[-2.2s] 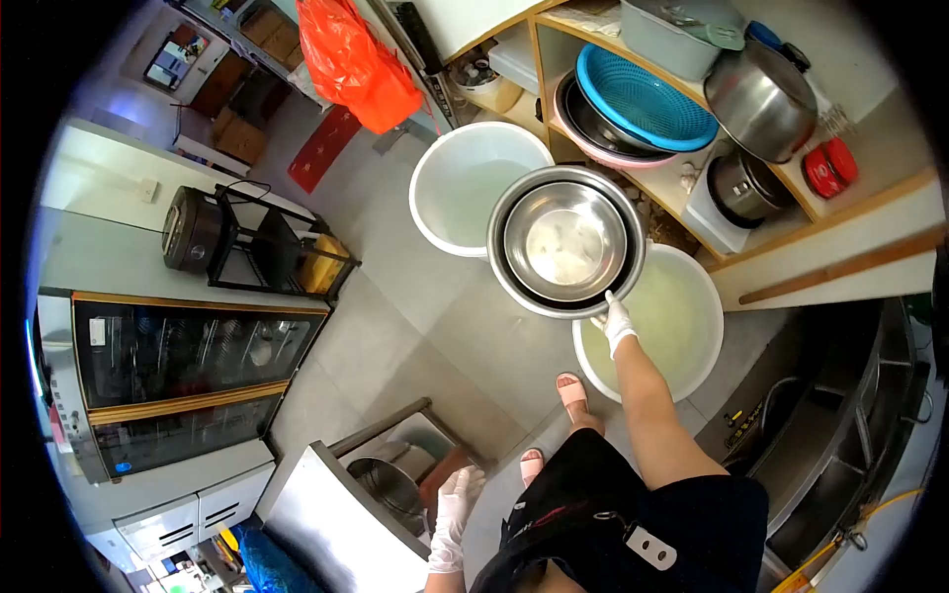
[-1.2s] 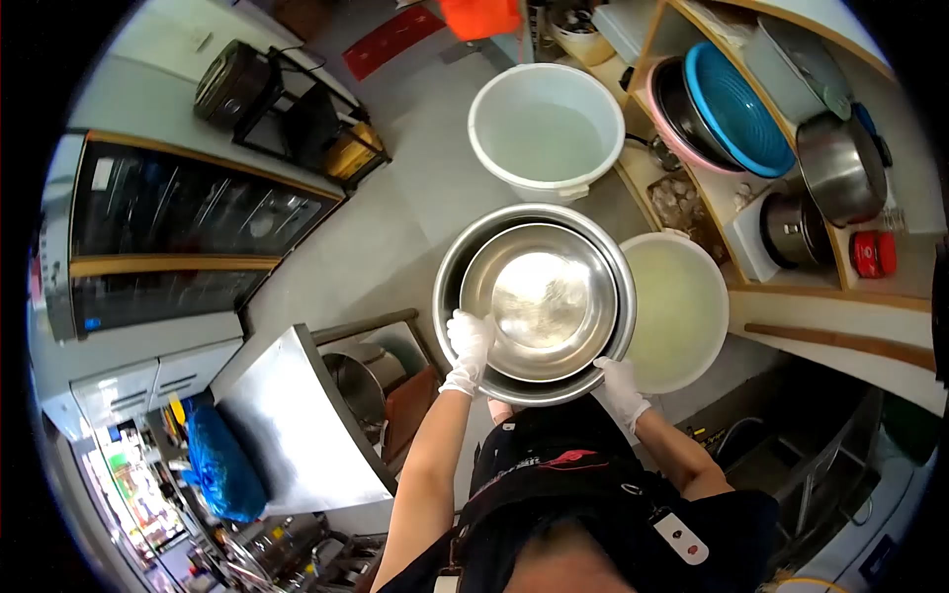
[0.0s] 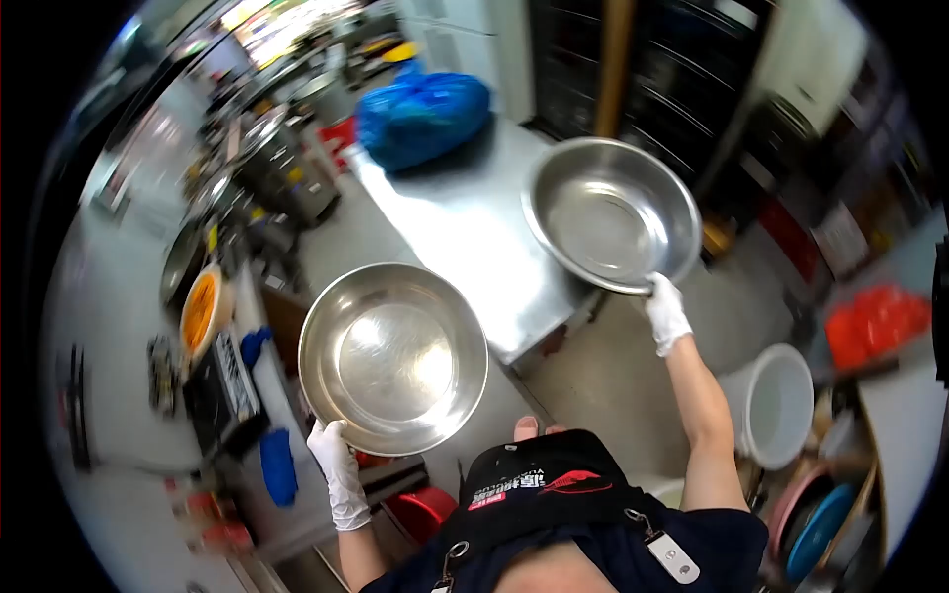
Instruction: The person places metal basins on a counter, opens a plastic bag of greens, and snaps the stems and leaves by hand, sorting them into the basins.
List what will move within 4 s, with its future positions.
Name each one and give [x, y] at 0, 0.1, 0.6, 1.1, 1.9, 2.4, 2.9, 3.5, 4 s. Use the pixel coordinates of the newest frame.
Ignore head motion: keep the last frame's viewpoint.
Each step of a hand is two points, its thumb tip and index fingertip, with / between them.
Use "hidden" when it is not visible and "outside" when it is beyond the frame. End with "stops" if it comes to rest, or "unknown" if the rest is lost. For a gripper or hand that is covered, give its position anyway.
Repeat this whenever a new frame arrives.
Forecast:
large deep steel basin: [611, 216] [596, 209] [577, 227] [575, 234] [575, 234] [575, 234] [575, 234] [575, 234] [588, 191]
small shallow steel basin: [393, 359] [355, 397] outside outside outside hidden outside [414, 369] [457, 271]
left hand: [339, 423]/[340, 410] [327, 463]/[325, 452] outside outside outside unknown
right hand: [646, 281]/[646, 281] [633, 262]/[631, 262] [629, 266]/[624, 267] [480, 442]/[481, 450] [383, 556]/[381, 543] outside [284, 579]/[284, 575] [629, 268]/[655, 279] [613, 254]/[609, 258]

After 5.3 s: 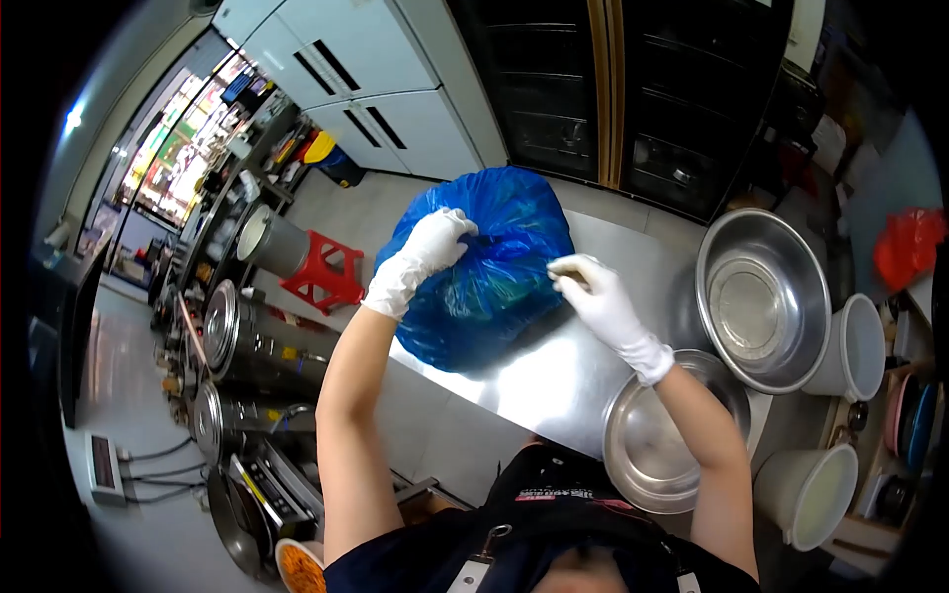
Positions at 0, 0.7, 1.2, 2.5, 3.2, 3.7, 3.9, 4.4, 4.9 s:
blue plastic bag of greens: [474, 270] [505, 270] [498, 289] [495, 285] [493, 282] [494, 285] [495, 285] [487, 276] [497, 280]
left hand: [459, 241]/[474, 232] [475, 254]/[479, 260] [493, 277]/[490, 280] [486, 269]/[491, 262] [485, 253]/[496, 253] [484, 251]/[492, 243] [480, 232]/[482, 229] [394, 185]/[434, 195] [475, 269]/[464, 251]
right hand: [561, 279]/[553, 271] [490, 267]/[495, 270] [503, 275]/[502, 274] [502, 267]/[509, 267] [500, 258]/[503, 256] [500, 255]/[506, 259] [502, 252]/[505, 259] [508, 253]/[516, 227] [603, 206]/[595, 196]

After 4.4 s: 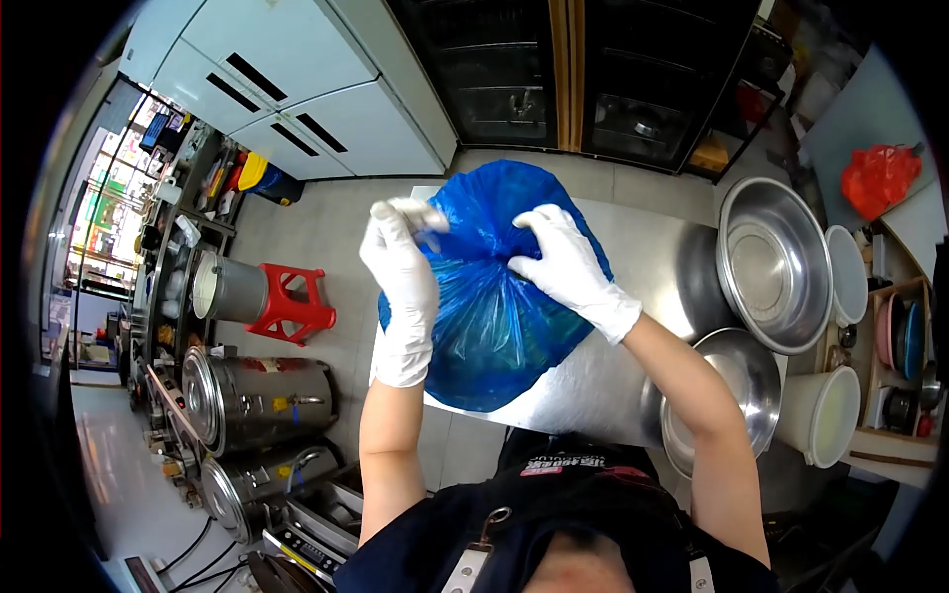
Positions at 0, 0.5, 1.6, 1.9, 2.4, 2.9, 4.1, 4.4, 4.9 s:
blue plastic bag of greens: [494, 285] [500, 283] [499, 292] [492, 287] [502, 292] [500, 299] [539, 303] [527, 299] [527, 292]
left hand: [377, 206]/[425, 206] [487, 284]/[468, 265] [394, 385]/[404, 391] [389, 352]/[399, 355] [427, 347]/[436, 346] [421, 363]/[432, 356] [496, 395]/[453, 379] [549, 378]/[557, 371] [596, 352]/[597, 335]
right hand: [518, 256]/[522, 224] [608, 181]/[597, 170] [628, 247]/[627, 244] [583, 181]/[599, 200] [587, 220]/[576, 212] [662, 251]/[651, 250] [691, 318]/[679, 300] [644, 275]/[606, 272] [661, 322]/[669, 298]

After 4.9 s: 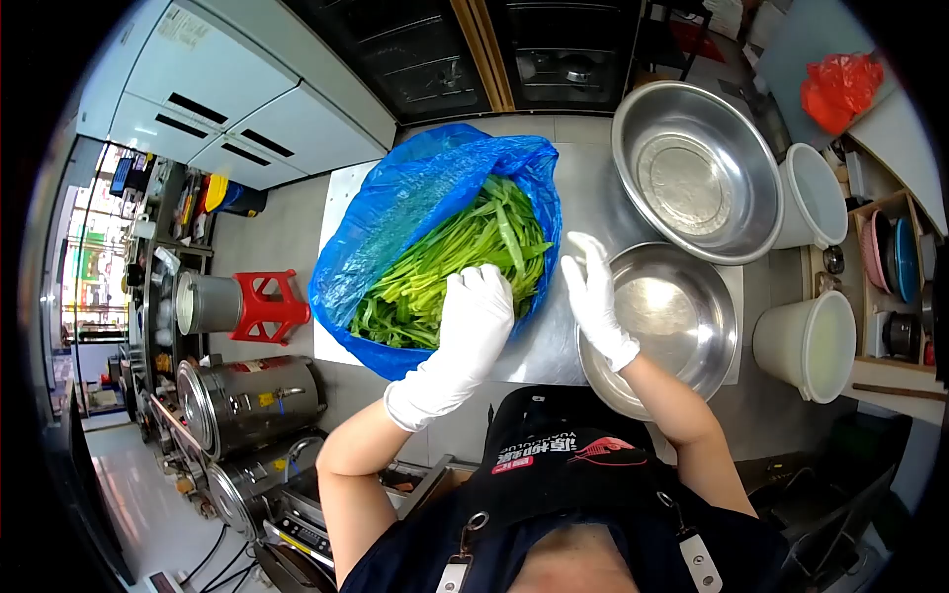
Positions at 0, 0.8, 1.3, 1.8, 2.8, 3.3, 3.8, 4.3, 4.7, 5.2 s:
bunch of leafy greens: hidden hidden hidden hidden [453, 225] [427, 186] [417, 225] [421, 219] hidden hidden
leafy green stalk: hidden hidden hidden hidden hidden hidden hidden hidden [402, 238] [348, 197]
left hand: [487, 299]/[486, 282] [502, 327]/[491, 240] [519, 283]/[481, 230] [343, 159]/[363, 171] [489, 301]/[482, 231] [382, 263]/[383, 208] [370, 279]/[332, 260] [424, 282]/[412, 280] [363, 305]/[355, 304] [293, 344]/[292, 338]
right hand: [566, 261]/[572, 234] [565, 320]/[564, 319] [516, 180]/[489, 159] [488, 139]/[481, 135] [572, 287]/[574, 286] [586, 280]/[579, 266] [474, 268]/[457, 213] [505, 242]/[506, 185] [590, 280]/[588, 253] [635, 266]/[632, 249]

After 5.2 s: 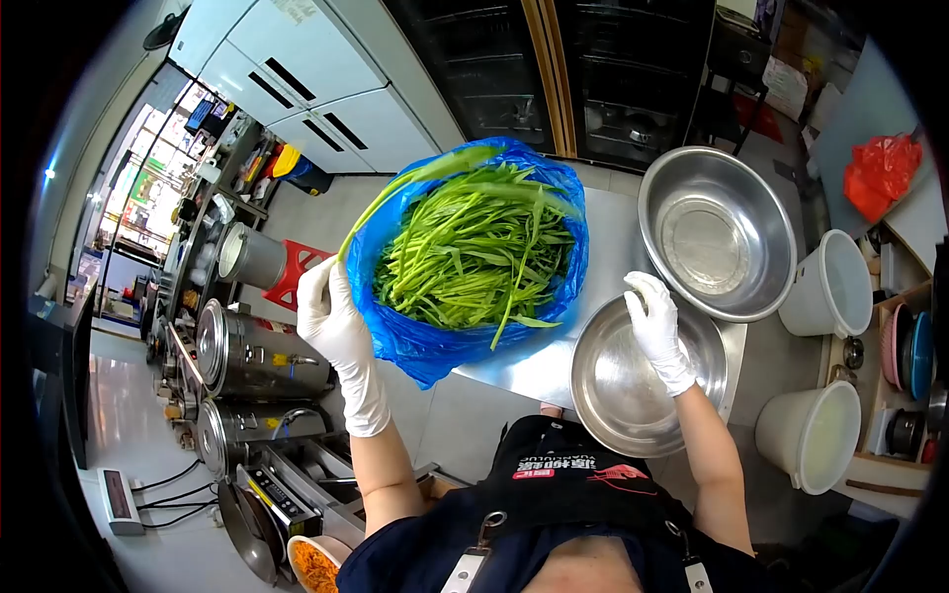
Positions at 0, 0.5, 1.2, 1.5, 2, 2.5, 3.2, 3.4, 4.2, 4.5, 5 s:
leafy green stalk: [408, 178] [444, 143] [505, 223] [588, 274] [651, 295] [678, 308] [668, 373] [703, 350] [690, 309] [695, 310] [705, 316]
leafy green stalk: hidden hidden hidden hidden hidden hidden hidden [569, 263] [587, 272] [591, 283] [592, 286]
short green stem piece: hidden hidden hidden hidden hidden hidden [639, 355] [610, 388] stops
left hand: [336, 269]/[336, 265] [378, 231]/[380, 227] [432, 268]/[427, 261] [496, 282]/[494, 274] [591, 297]/[597, 287] [607, 321]/[610, 329] [634, 357]/[637, 361] [613, 362]/[614, 351] [517, 302]/[516, 292] [520, 307]/[524, 295] [532, 292]/[538, 297]
right hand: [629, 295]/[629, 281] [614, 299]/[613, 280] [604, 255]/[596, 252] [676, 288]/[672, 280] [688, 307]/[685, 301] [649, 326]/[644, 303] [683, 323]/[675, 325] [699, 312]/[691, 310] [609, 286]/[600, 271] [611, 284]/[606, 267] [625, 299]/[623, 287]

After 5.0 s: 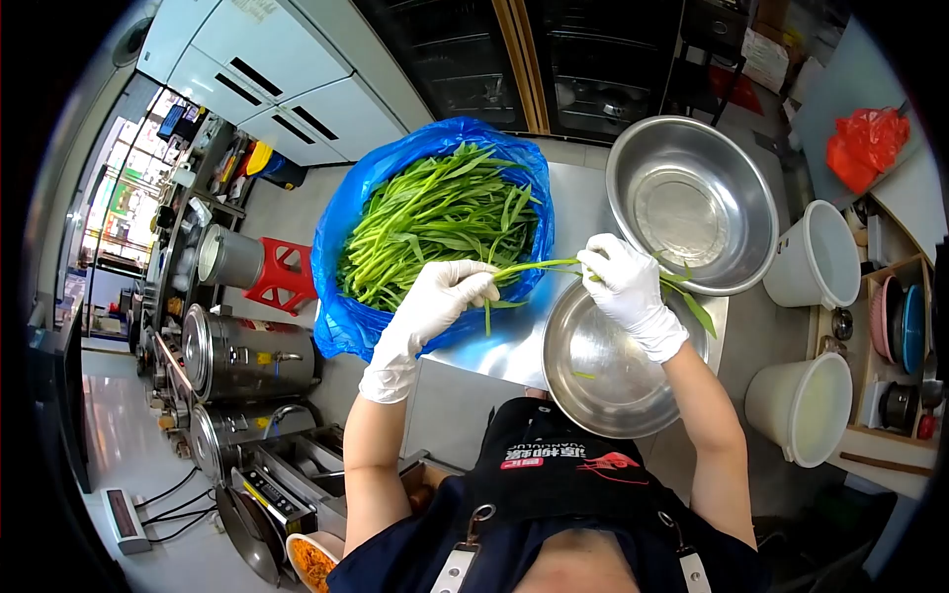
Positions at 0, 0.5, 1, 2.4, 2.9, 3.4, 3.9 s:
leafy green stalk: [676, 291] [684, 301] [682, 319] [691, 333] [670, 351] [643, 345] hidden
leafy green stalk: [552, 264] [558, 264] [558, 274] [604, 297] [623, 339] [631, 302] hidden
leafy green stalk: hidden hidden hidden [495, 270] [495, 270] [487, 281] [578, 301]
left hand: [488, 274]/[496, 278] [494, 281]/[491, 264] [509, 268]/[512, 277] [550, 305]/[545, 298] [586, 333]/[584, 329] [482, 329]/[493, 331] [519, 353]/[524, 344]
right hand: [589, 276]/[585, 263] [603, 274]/[598, 267] [594, 297]/[594, 291] [627, 281]/[624, 272] [603, 306]/[603, 302] [615, 295]/[609, 292] [538, 351]/[522, 332]

